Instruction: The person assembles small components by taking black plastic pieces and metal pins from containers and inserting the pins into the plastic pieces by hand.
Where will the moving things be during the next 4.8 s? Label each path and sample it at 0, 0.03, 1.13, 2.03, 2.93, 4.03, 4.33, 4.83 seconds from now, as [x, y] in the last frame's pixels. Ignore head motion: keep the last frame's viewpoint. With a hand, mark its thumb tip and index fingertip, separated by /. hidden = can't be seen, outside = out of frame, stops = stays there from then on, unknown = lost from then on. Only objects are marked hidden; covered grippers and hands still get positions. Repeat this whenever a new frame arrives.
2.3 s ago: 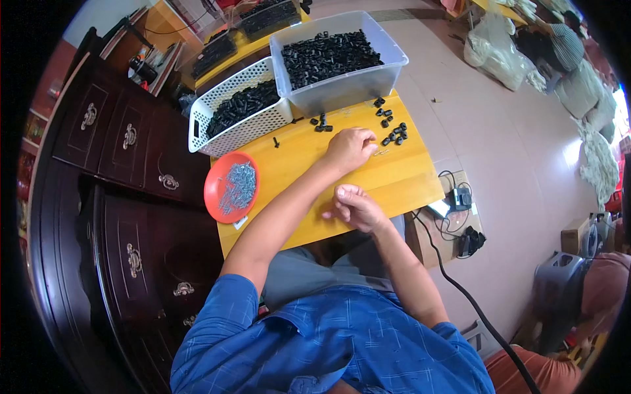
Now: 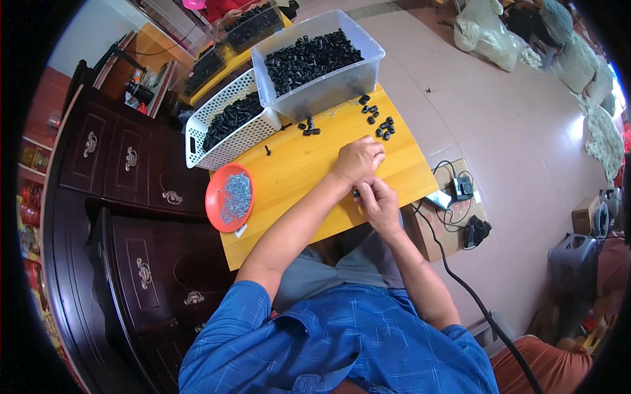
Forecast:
black plastic cap: [356, 194] [356, 194] [356, 175] [359, 170] [370, 176] [363, 174] [344, 184] [318, 198]
small black plastic insert: hidden hidden hidden hidden hidden hidden [320, 187] [307, 202]
left hand: [383, 158]/[380, 153] [383, 157]/[380, 153] [344, 173]/[348, 169] [345, 173]/[346, 168] [368, 136]/[368, 129] [329, 150]/[333, 148] [314, 186]/[316, 184] [302, 203]/[305, 199]
right hand: [359, 185]/[356, 189] [359, 185]/[356, 189] [360, 174]/[355, 168] [366, 166]/[364, 166] [377, 170]/[369, 168] [369, 171]/[363, 168] [350, 181]/[346, 180] [323, 195]/[320, 196]

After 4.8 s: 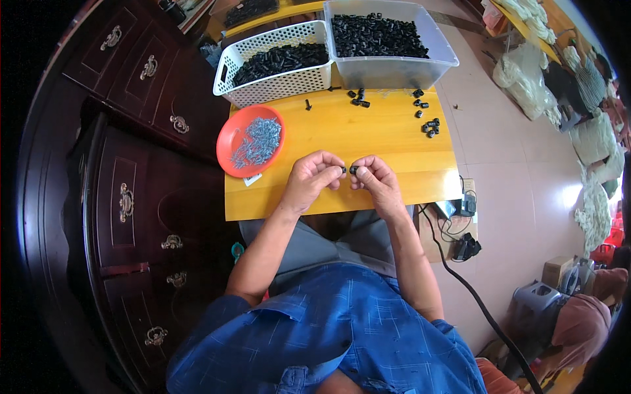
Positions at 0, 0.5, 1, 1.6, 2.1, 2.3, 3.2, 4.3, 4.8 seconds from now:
left hand: [338, 169]/[341, 166] [342, 174]/[343, 171] [345, 174]/[345, 172] [353, 174]/[352, 149] [351, 167]/[352, 152] [349, 165]/[349, 150] [318, 172]/[318, 168] stops
right hand: [361, 168]/[355, 168] [356, 174]/[355, 173] [354, 175]/[353, 175] [359, 163]/[353, 161] [366, 157]/[352, 160] [364, 157]/[351, 160] [302, 46]/[310, 37] [365, 67]/[370, 52] [368, 40]/[372, 42]

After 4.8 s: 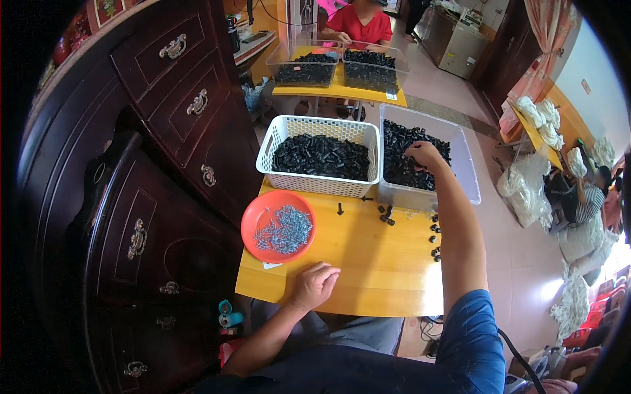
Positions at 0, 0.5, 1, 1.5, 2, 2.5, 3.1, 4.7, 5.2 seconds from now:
handful of black plastic pieces: [411, 161] [417, 166] [388, 234] [384, 238] [378, 246] [376, 248] [378, 251] [380, 245] [380, 245]
left hand: [336, 274]/[337, 272] [348, 278]/[341, 256] [385, 263]/[369, 222] [379, 252]/[369, 223] [380, 256]/[368, 221] [371, 213]/[368, 198] [371, 219]/[372, 205] [354, 250]/[360, 247] [341, 280]/[349, 277]
right hand: [405, 152]/[408, 154] [415, 151]/[411, 153] [380, 230]/[383, 227] [380, 236]/[385, 229] [388, 247]/[385, 238] [409, 229]/[407, 221] [416, 235]/[407, 222] [393, 235]/[397, 234] [340, 224]/[345, 222]

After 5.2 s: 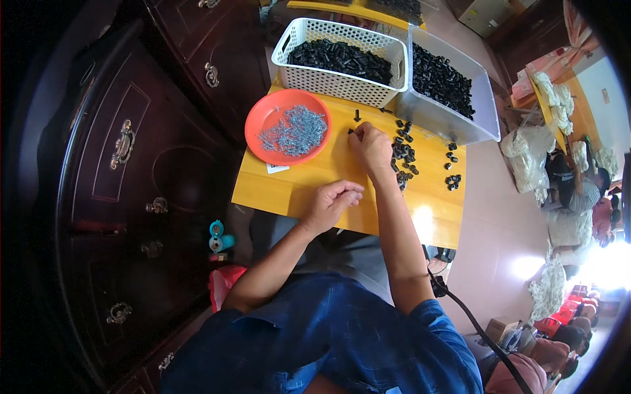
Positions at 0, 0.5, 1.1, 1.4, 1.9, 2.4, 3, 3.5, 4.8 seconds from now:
black plastic stem: [357, 115] [357, 115] [357, 115] [355, 111] [352, 109] [348, 107] stops
black plastic stem: [351, 131] [348, 129] [349, 132] [349, 132] [349, 132] [349, 132] [349, 132] [349, 132] [346, 114]
left hand: [353, 192]/[361, 191] [355, 196]/[362, 194] [358, 200]/[364, 197] stops
right hand: [354, 134]/[359, 134] [353, 129]/[356, 129] [365, 119]/[367, 117] [362, 115]/[365, 112] [355, 108]/[361, 108] [355, 112]/[360, 110] [348, 108]/[354, 108] [350, 111]/[358, 112] [344, 118]/[353, 114]

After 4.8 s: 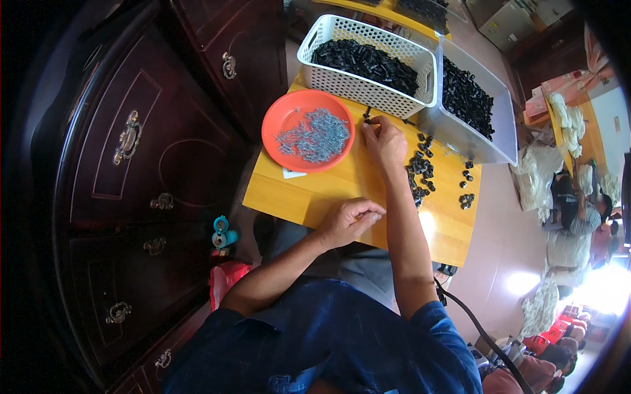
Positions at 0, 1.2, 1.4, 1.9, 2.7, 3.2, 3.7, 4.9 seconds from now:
black plastic cap: hidden hidden hidden [458, 196] [437, 201] [438, 198] stops
left hand: [375, 216]/[381, 214] [368, 213]/[372, 211] [366, 211]/[370, 210] [364, 210]/[368, 207] [418, 176]/[420, 170] [442, 157]/[444, 151] [441, 151]/[444, 151] [447, 166]/[444, 166]
right hand: [365, 125]/[374, 122] [468, 196]/[470, 193] [465, 200]/[469, 197] [456, 197]/[461, 195] [446, 200]/[440, 199] [438, 202]/[442, 198] stops

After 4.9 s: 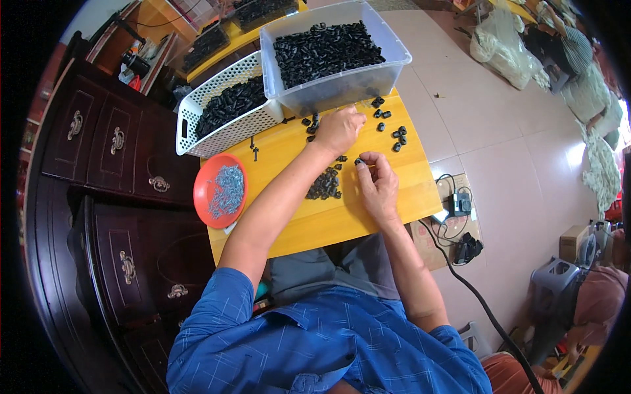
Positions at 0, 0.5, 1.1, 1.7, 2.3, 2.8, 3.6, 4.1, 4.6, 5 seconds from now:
black plastic cap: [358, 162] [362, 160] [350, 187] [338, 235] [355, 195] [349, 195] [354, 187] stops
left hand: [360, 123]/[359, 124] [340, 142]/[342, 141] [339, 191]/[340, 188] [333, 240]/[328, 231] [330, 206]/[328, 199] [332, 206]/[333, 198] [323, 210]/[325, 204] [331, 204]/[331, 192] [337, 205]/[338, 197] [332, 202]/[332, 197]
right hand: [360, 166]/[364, 158] [366, 164]/[364, 155] [355, 188]/[349, 181] [341, 233]/[337, 230] [360, 196]/[355, 190] [354, 194]/[348, 190] [359, 190]/[353, 185] stops

